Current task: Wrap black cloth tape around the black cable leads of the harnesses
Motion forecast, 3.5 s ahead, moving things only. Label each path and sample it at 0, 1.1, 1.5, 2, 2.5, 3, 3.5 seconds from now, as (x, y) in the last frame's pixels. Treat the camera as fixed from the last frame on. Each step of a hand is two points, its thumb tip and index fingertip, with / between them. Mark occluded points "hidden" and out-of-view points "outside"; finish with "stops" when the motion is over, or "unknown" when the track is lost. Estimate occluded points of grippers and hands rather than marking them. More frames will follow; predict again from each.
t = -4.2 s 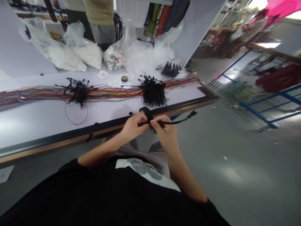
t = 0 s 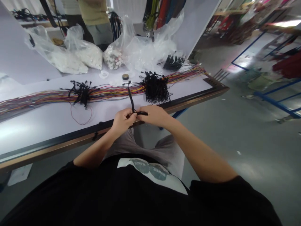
black cable lead with connectors: (134, 109) (140, 112) (136, 122) (135, 117) (147, 113) (152, 116) (153, 118)
left hand: (135, 114)/(131, 120) (136, 118)/(136, 122) (141, 130)/(137, 132) (139, 126)/(135, 131) (149, 135)/(142, 138) (143, 127)/(139, 133) (137, 133)/(143, 131)
right hand: (138, 115)/(136, 113) (141, 118)/(140, 118) (140, 127)/(140, 129) (140, 125)/(139, 127) (148, 114)/(144, 113) (146, 113)/(152, 122) (148, 119)/(151, 125)

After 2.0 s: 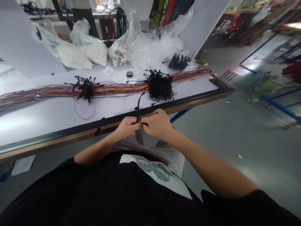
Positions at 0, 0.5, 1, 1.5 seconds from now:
black cable lead with connectors: (138, 115) (151, 111) (155, 115) (157, 116)
left hand: (141, 124)/(138, 128) (152, 133)/(145, 136) (145, 125)/(141, 131) (139, 130)/(146, 129)
right hand: (143, 123)/(141, 124) (151, 112)/(147, 111) (150, 111)/(155, 120) (151, 117)/(154, 123)

